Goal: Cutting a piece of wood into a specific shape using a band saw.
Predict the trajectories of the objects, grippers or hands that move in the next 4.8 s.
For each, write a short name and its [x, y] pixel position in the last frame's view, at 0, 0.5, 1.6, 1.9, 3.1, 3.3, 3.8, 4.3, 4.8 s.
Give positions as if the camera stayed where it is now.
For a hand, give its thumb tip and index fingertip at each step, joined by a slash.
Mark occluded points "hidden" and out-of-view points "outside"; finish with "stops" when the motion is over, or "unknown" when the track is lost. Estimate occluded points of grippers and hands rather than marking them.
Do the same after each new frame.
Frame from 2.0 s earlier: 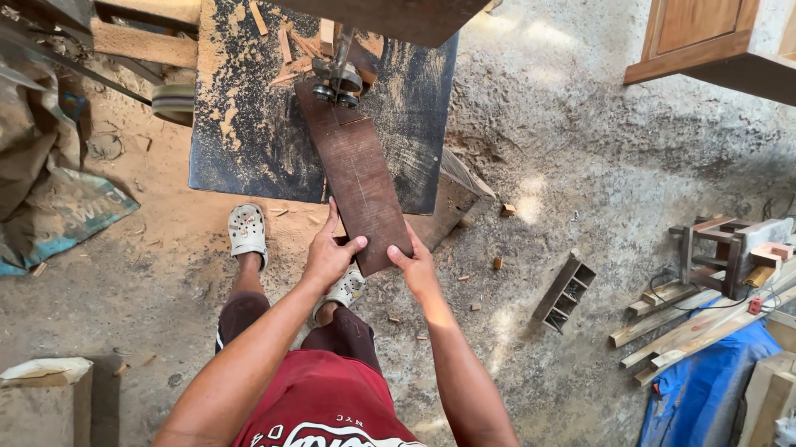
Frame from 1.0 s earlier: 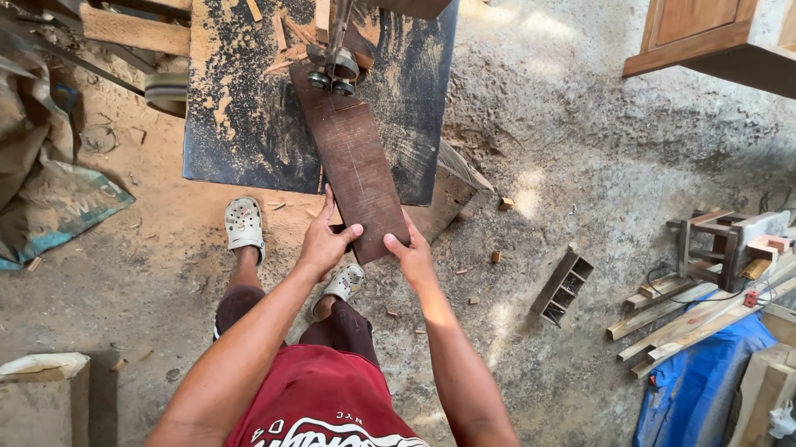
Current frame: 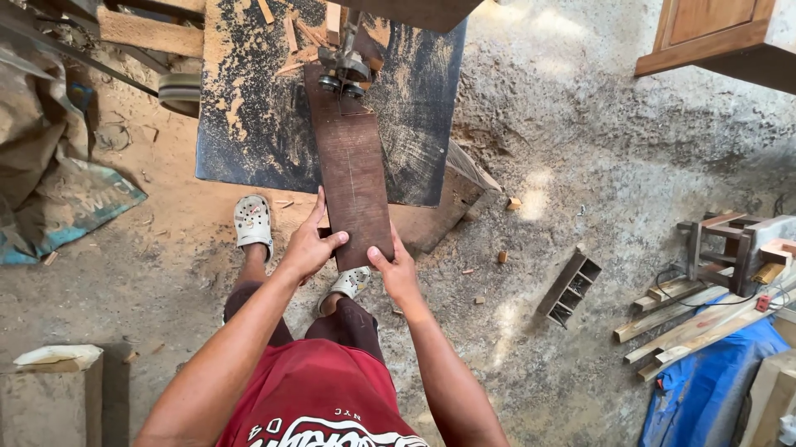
dark brown wooden board: [350, 168] [347, 165] [343, 160] [343, 158] [343, 159] [340, 158] stops
left hand: [345, 236]/[316, 183] [339, 234]/[313, 183] [332, 230]/[308, 178] [327, 227]/[306, 175] [319, 224]/[304, 172] [315, 225]/[301, 171] stops
right hand: [370, 249]/[386, 219] [363, 249]/[380, 218] [355, 246]/[373, 215] [348, 247]/[370, 214] [339, 245]/[365, 213] [336, 246]/[363, 213] [331, 245]/[362, 212] stops

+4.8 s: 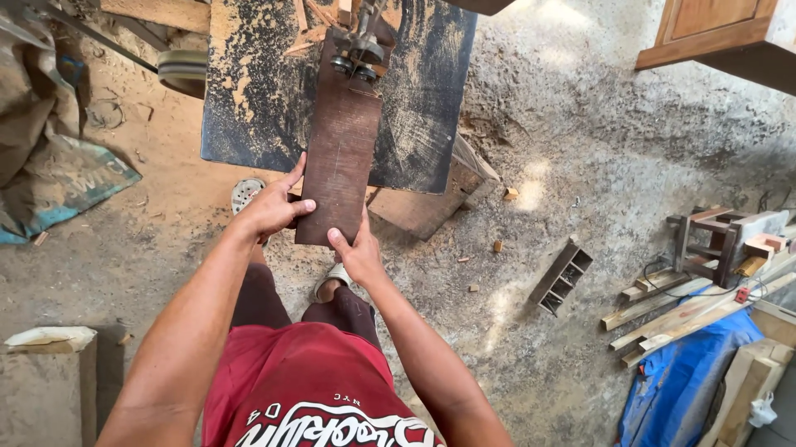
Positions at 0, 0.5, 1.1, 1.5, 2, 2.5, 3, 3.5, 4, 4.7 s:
left hand: [314, 207]/[302, 153] [318, 193]/[301, 148] [315, 192]/[301, 148] [318, 192]/[304, 148] [320, 191]/[305, 146] [320, 188]/[305, 145] [319, 188]/[305, 144] [322, 186]/[308, 142] stops
right hand: [330, 231]/[362, 197] [327, 228]/[361, 195] [324, 229]/[358, 198] [324, 227]/[358, 198] [329, 225]/[362, 194] [328, 224]/[363, 190] [329, 226]/[364, 192] [330, 222]/[363, 192] [330, 221]/[362, 190] [365, 207]/[381, 188]

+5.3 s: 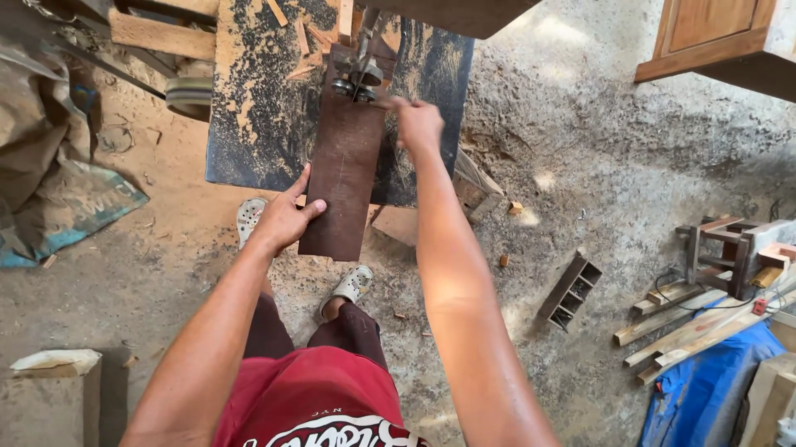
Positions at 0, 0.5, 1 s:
dark brown wooden board: [345, 155] [340, 160] [307, 206]
small wooden offcut block: [383, 101] [405, 95] [391, 89]
left hand: [324, 205]/[307, 162] [327, 216]/[305, 176] [307, 263]/[271, 228]
right hand: [393, 107]/[402, 116] [365, 245]/[372, 226] [419, 122]/[404, 83]

